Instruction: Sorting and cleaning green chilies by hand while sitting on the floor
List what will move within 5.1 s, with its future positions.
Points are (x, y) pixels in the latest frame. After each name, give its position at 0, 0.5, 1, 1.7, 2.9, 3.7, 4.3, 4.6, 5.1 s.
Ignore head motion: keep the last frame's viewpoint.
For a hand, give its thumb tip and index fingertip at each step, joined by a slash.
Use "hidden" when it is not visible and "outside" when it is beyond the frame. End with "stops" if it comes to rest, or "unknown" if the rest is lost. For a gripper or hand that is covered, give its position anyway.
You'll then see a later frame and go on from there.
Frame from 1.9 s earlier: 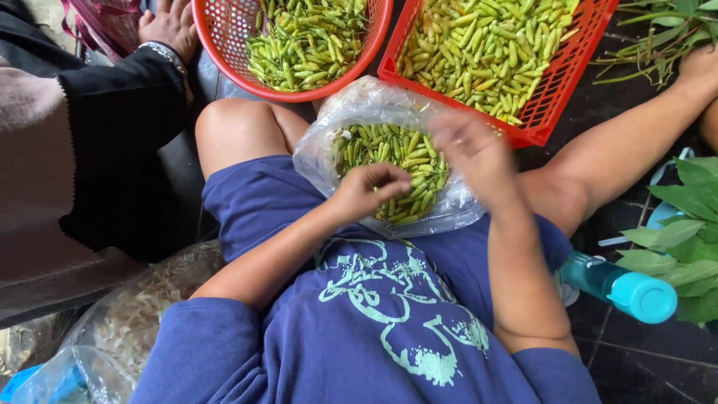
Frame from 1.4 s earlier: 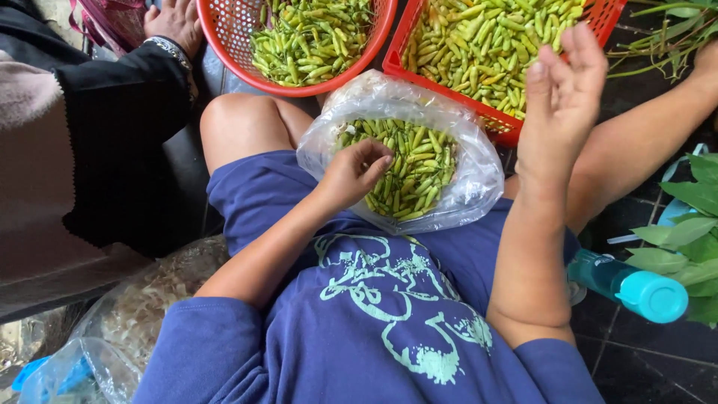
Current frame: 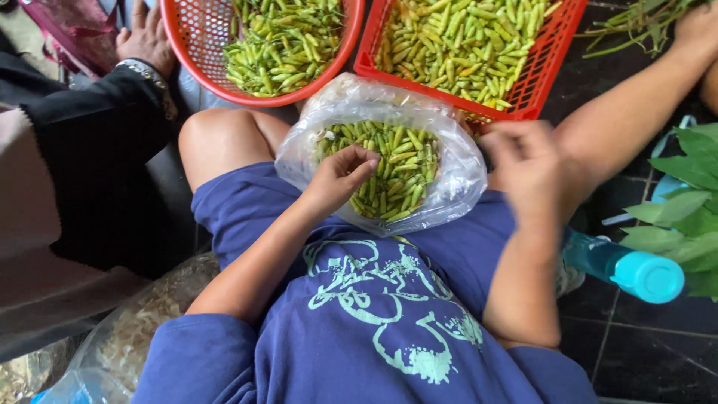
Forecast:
left hand: (377, 164)/(379, 162) (381, 179)/(380, 174) (404, 192)/(406, 179) (406, 188)/(401, 181) (402, 193)/(398, 184) (392, 176)/(392, 172) (378, 170)/(378, 173) (354, 170)/(362, 150) (381, 176)/(373, 178)
right hand: (484, 138)/(493, 130) (580, 121)/(591, 103) (506, 162)/(498, 156) (527, 142)/(531, 149) (553, 109)/(538, 117) (603, 80)/(615, 66) (381, 183)/(384, 170) (414, 159)/(408, 146) (390, 186)/(394, 171)

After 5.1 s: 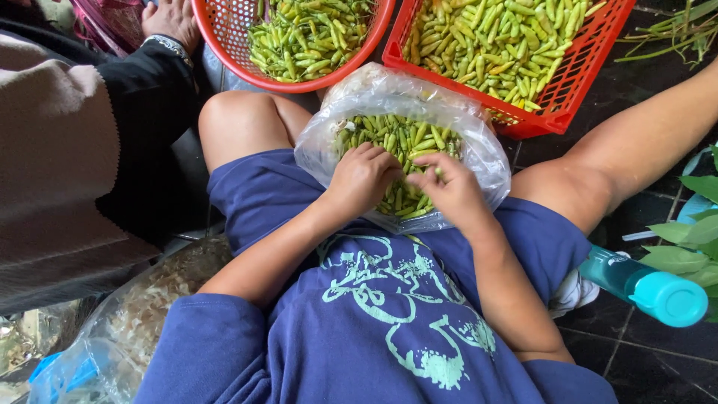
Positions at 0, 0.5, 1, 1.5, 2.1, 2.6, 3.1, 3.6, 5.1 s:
handful of green chilies: hidden (407, 176) (460, 164) (431, 172) (440, 160) (425, 179) (426, 174) (426, 169) (438, 169)
left hand: (402, 169)/(394, 170) (399, 173)/(396, 177) (408, 181)/(406, 162) (411, 161)/(406, 166) (363, 179)/(358, 176) (379, 207)/(366, 190) (375, 203)/(365, 197) (383, 182)/(378, 176) (396, 176)/(393, 171)
right hand: (410, 180)/(415, 165) (400, 184)/(409, 175) (469, 145)/(458, 145) (407, 181)/(419, 162) (433, 161)/(430, 148) (407, 184)/(407, 171) (392, 191)/(394, 193) (409, 167)/(409, 162) (427, 160)/(426, 157)

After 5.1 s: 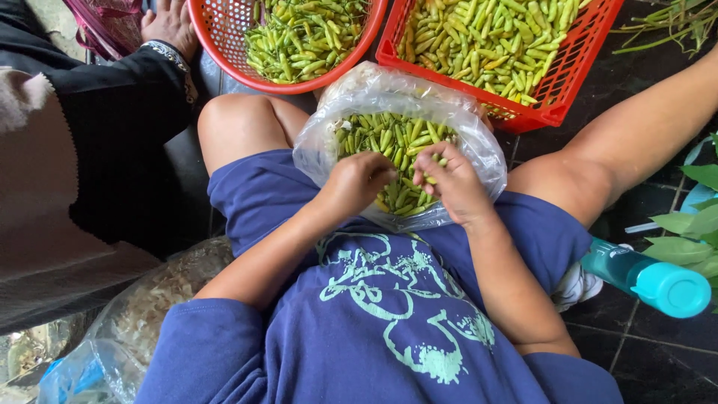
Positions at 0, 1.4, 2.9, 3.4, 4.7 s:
handful of green chilies: (434, 168) (420, 177) (421, 179) (419, 185) (414, 186)
left hand: (393, 177)/(389, 172) (370, 187)/(368, 173) (380, 171)/(374, 165) (388, 184)/(390, 182) (386, 181)/(384, 183)
right hand: (423, 160)/(422, 157) (406, 169)/(401, 159) (411, 157)/(407, 150) (413, 158)/(405, 163) (402, 167)/(400, 168)

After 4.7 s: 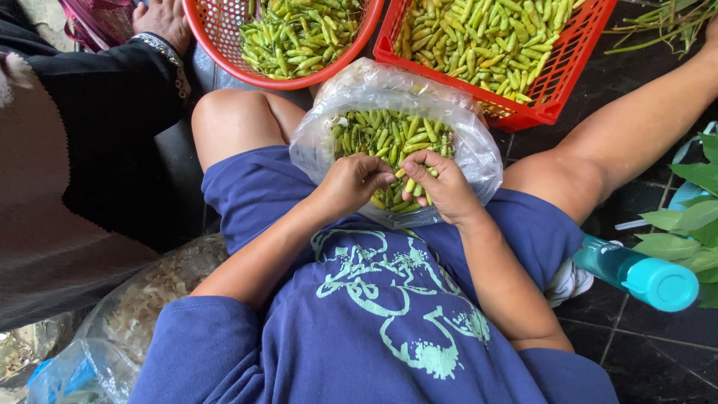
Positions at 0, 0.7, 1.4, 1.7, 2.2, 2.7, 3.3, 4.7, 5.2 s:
handful of green chilies: (417, 183) (445, 170) (432, 169) (431, 172) (442, 172) (430, 177) (430, 178) (428, 196) (455, 179)
left hand: (389, 177)/(387, 179) (392, 181)/(395, 166) (402, 168)/(402, 156) (401, 176)/(402, 176) (388, 176)/(386, 164) (382, 183)/(383, 176) (383, 185)/(389, 178) (408, 198)/(404, 205) (395, 182)/(394, 182)
right hand: (406, 163)/(404, 165) (447, 139)/(438, 147) (415, 163)/(418, 146) (412, 165)/(414, 157) (444, 142)/(436, 153) (418, 160)/(423, 162) (412, 163)/(415, 163) (410, 218)/(413, 200) (449, 161)/(442, 152)

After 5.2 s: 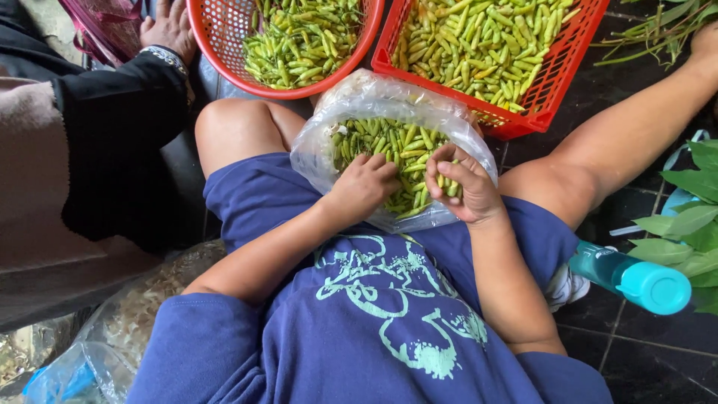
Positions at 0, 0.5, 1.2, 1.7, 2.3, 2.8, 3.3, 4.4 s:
handful of green chilies: (449, 182) (440, 172) (465, 171) (463, 174) (416, 175) (417, 176) (429, 181) (423, 183)
left hand: (390, 185)/(389, 185) (402, 179)/(399, 172) (405, 176)/(416, 171) (408, 176)/(401, 163) (398, 165)/(389, 169) (396, 165)/(396, 174) (394, 162)/(395, 171) (390, 180)/(389, 181)
right hand: (442, 164)/(436, 155) (418, 173)/(421, 162) (468, 148)/(460, 154) (462, 149)/(457, 142) (396, 179)/(402, 164) (400, 180)/(401, 166) (413, 173)/(417, 165) (410, 182)/(409, 170)

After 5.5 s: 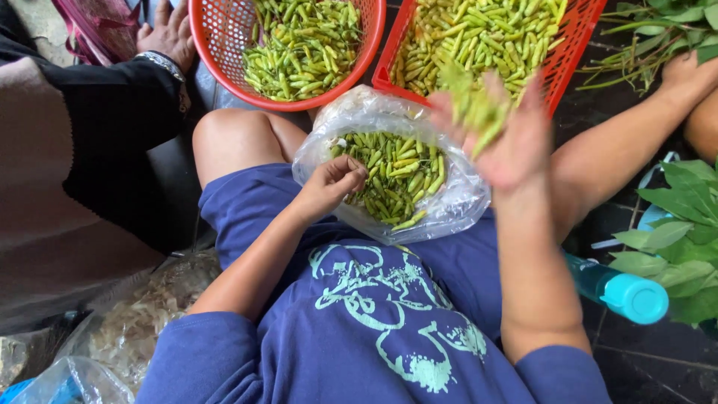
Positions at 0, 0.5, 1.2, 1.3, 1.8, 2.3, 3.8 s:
left hand: (360, 175)/(362, 179) (364, 168)/(357, 166) (408, 173)/(413, 165) (400, 173)/(408, 159) (364, 176)/(361, 168) (366, 175)/(362, 183) (384, 194)/(379, 201)
right hand: (540, 75)/(495, 89) (437, 164)/(429, 160) (435, 162)/(435, 156) (435, 163)/(435, 157) (403, 214)/(406, 199) (399, 195)/(401, 183) (388, 198)/(390, 189)

